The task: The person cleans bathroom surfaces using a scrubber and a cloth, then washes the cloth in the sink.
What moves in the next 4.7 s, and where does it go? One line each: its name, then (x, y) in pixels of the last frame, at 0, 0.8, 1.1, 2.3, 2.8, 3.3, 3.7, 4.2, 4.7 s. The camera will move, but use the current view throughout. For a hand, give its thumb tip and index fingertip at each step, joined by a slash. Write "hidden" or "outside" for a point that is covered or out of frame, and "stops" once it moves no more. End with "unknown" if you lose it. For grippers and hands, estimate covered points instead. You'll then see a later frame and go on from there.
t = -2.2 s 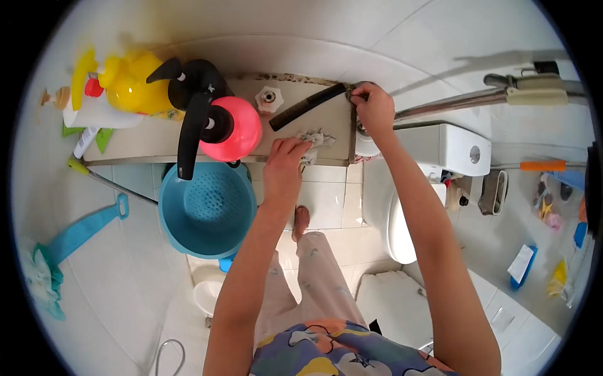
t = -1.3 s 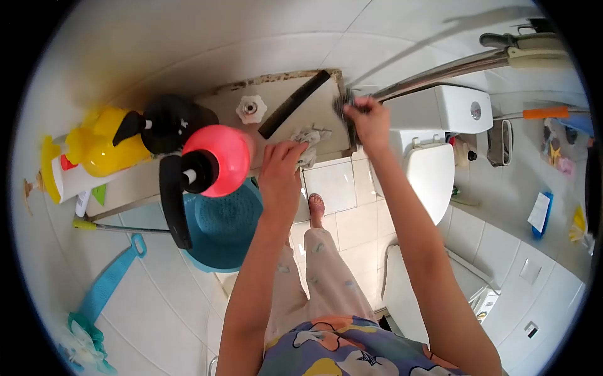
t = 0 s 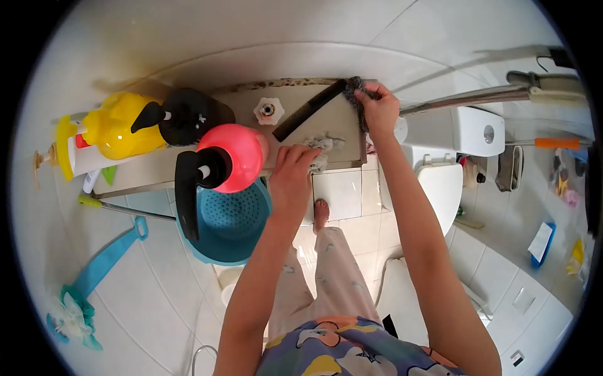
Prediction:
steel wool scrubber: (356, 96) (369, 128) (387, 172) (362, 100) (364, 126) (363, 106) (362, 98) (361, 96) (365, 121)
crumpled white cloth: (323, 149) (332, 141) (331, 101) (336, 130) stops
black comb: (310, 109) (310, 109) (306, 89) stops
left hand: (308, 173)/(319, 151) (312, 157)/(326, 138) (315, 124)/(327, 104) (329, 147)/(326, 132) stops
right hand: (357, 99)/(365, 94) (369, 122)/(375, 116) (387, 163)/(391, 155) (362, 108)/(369, 105) (367, 121)/(370, 114) (363, 109)/(370, 103) (358, 91)/(367, 90) (358, 97)/(366, 98) (360, 108)/(371, 109)

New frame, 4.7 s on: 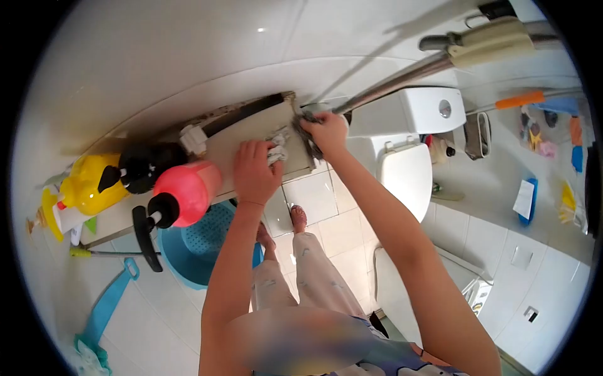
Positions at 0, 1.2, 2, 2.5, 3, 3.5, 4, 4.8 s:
steel wool scrubber: (308, 128) (301, 105) (308, 129) (303, 107) (342, 190) (336, 193) (355, 191) (340, 172)
crumpled white cloth: (277, 148) (277, 146) (277, 146) (277, 148) (304, 100) (295, 163) (260, 117) (268, 158)
black comb: (243, 113) (243, 113) (243, 113) (243, 113) (243, 113) (243, 113) (221, 114) (253, 104)
left hand: (275, 161)/(271, 147) (275, 162)/(269, 148) (275, 161)/(269, 147) (275, 163)/(271, 148) (298, 111)/(310, 95) (306, 173)/(323, 155) (254, 134)/(268, 110) (264, 173)/(268, 153)
right hand: (300, 117)/(312, 114) (299, 112)/(309, 106) (300, 121)/(311, 115) (298, 107)/(310, 104) (337, 181)/(341, 178) (334, 183)/(338, 180) (352, 180)/(355, 177) (337, 162)/(339, 159)

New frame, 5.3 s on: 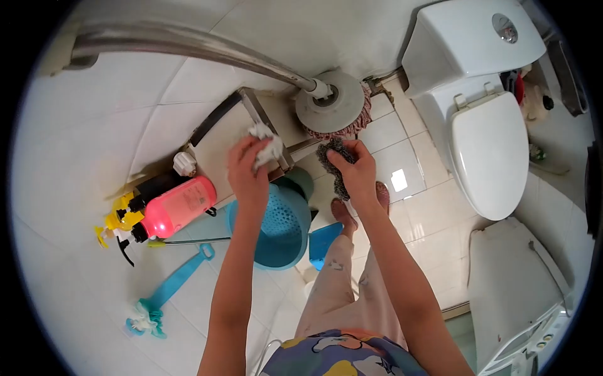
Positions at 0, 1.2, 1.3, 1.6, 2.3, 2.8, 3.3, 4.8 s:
steel wool scrubber: (336, 162) (289, 118) (289, 117) (289, 126) (281, 117) (275, 121) (284, 124) (288, 129)
crumpled white cloth: (267, 145) (237, 146) stops
left hand: (261, 162)/(266, 144) (242, 153)/(234, 143) stops
right hand: (329, 153)/(339, 147) (272, 127)/(275, 118) (273, 125)/(276, 119) (274, 128)/(277, 123) (265, 123)/(270, 117) (267, 124)/(269, 116) (273, 127)/(276, 119) (272, 135)/(282, 126)

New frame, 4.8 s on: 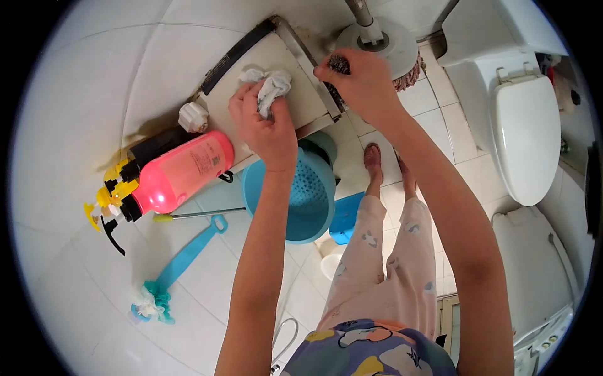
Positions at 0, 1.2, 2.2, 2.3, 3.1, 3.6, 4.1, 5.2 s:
steel wool scrubber: (337, 68) (390, 115) (331, 77) (336, 80) (405, 155) (436, 111) (353, 93) (326, 56)
crumpled white cloth: (269, 88) (268, 72) (251, 101) (250, 104) (254, 106) (261, 105) (276, 91) (278, 94)
left hand: (276, 94)/(266, 82) (315, 83)/(321, 62) (286, 98)/(296, 82) (287, 100)/(295, 83) (289, 99)/(298, 84) (336, 126)/(340, 113) (294, 75)/(289, 78) (294, 76)/(289, 79)
right hand: (317, 73)/(328, 65) (381, 100)/(381, 97) (318, 81)/(332, 70) (322, 85)/(334, 76) (387, 117)/(386, 121) (415, 101)/(419, 95) (337, 87)/(328, 74) (310, 59)/(312, 56)

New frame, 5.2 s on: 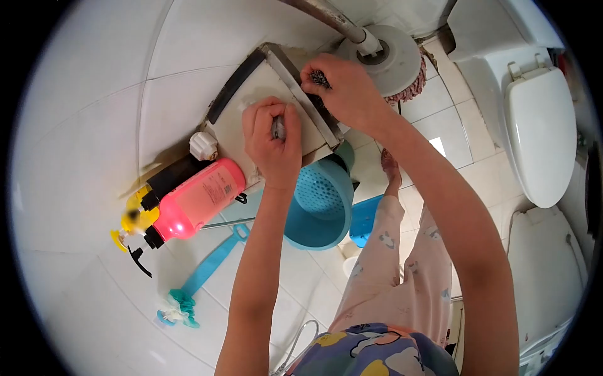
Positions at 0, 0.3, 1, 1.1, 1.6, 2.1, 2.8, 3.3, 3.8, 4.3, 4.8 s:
steel wool scrubber: (320, 80) (331, 88) (325, 86) (330, 88) (383, 141) (480, 198) (502, 341) (533, 349) hidden hidden (564, 172)
crumpled white cloth: (276, 125) (277, 126) (274, 123) (268, 135) stops
left hand: (289, 108)/(284, 111) (289, 109)/(284, 112) (287, 110)/(288, 95) (281, 104)/(288, 84) (290, 108)/(305, 92) (447, 175)/(447, 142) (510, 309)/(517, 289) unknown
right hand: (303, 86)/(307, 81) (313, 88)/(314, 82) (318, 85)/(313, 77) (321, 87)/(318, 80) (370, 117)/(375, 120) (485, 157)/(476, 161) (530, 321)/(522, 309) unknown

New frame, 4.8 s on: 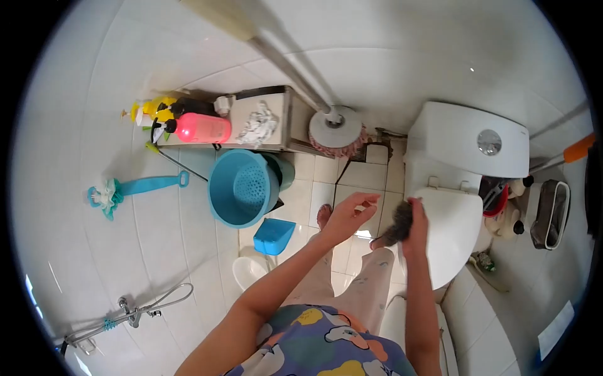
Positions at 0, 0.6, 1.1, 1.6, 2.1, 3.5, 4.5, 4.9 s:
steel wool scrubber: (400, 223) (230, 172) (237, 126) (243, 125) (224, 179) (215, 165) (191, 193) (187, 193)
crumpled white cloth: (258, 125) (259, 138) (288, 138) (278, 126) (255, 130) (231, 142) (180, 150) (195, 140)
small black-handled brush: hidden hidden hidden hidden hidden (205, 144) (186, 176) (181, 177)
left hand: (372, 209)/(377, 195) (233, 174)/(228, 160) (240, 130)/(234, 117) (246, 128)/(239, 116) (221, 174)/(217, 167) (207, 156)/(211, 160) (187, 186)/(190, 188) (182, 185)/(186, 187)
right hand: (418, 199)/(408, 198) (261, 143)/(257, 135) (290, 136)/(294, 130) (279, 126)/(279, 120) (257, 127)/(252, 121) (229, 140)/(227, 136) (179, 147)/(174, 144) (197, 149)/(188, 145)

